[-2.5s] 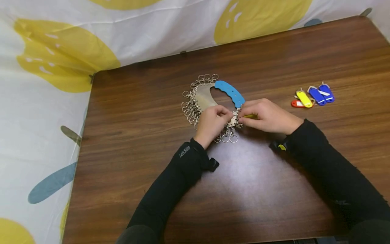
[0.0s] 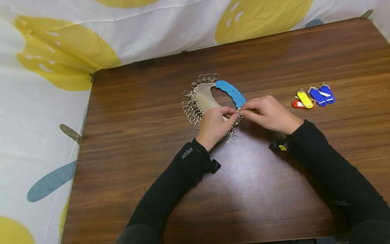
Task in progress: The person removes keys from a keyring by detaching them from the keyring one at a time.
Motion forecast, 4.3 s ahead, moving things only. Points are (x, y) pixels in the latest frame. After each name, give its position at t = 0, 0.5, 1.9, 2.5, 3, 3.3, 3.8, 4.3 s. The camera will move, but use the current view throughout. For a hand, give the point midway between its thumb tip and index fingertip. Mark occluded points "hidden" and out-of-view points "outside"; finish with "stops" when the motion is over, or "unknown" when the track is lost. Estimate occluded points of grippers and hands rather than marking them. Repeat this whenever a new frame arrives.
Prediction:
yellow key tag: (253, 111) (253, 111) (254, 110) (255, 108) (256, 107) (256, 108) (256, 107) (281, 110)
right hand: (234, 115) (234, 115) (235, 113) (235, 112) (237, 111) (236, 111) (237, 111) (262, 103)

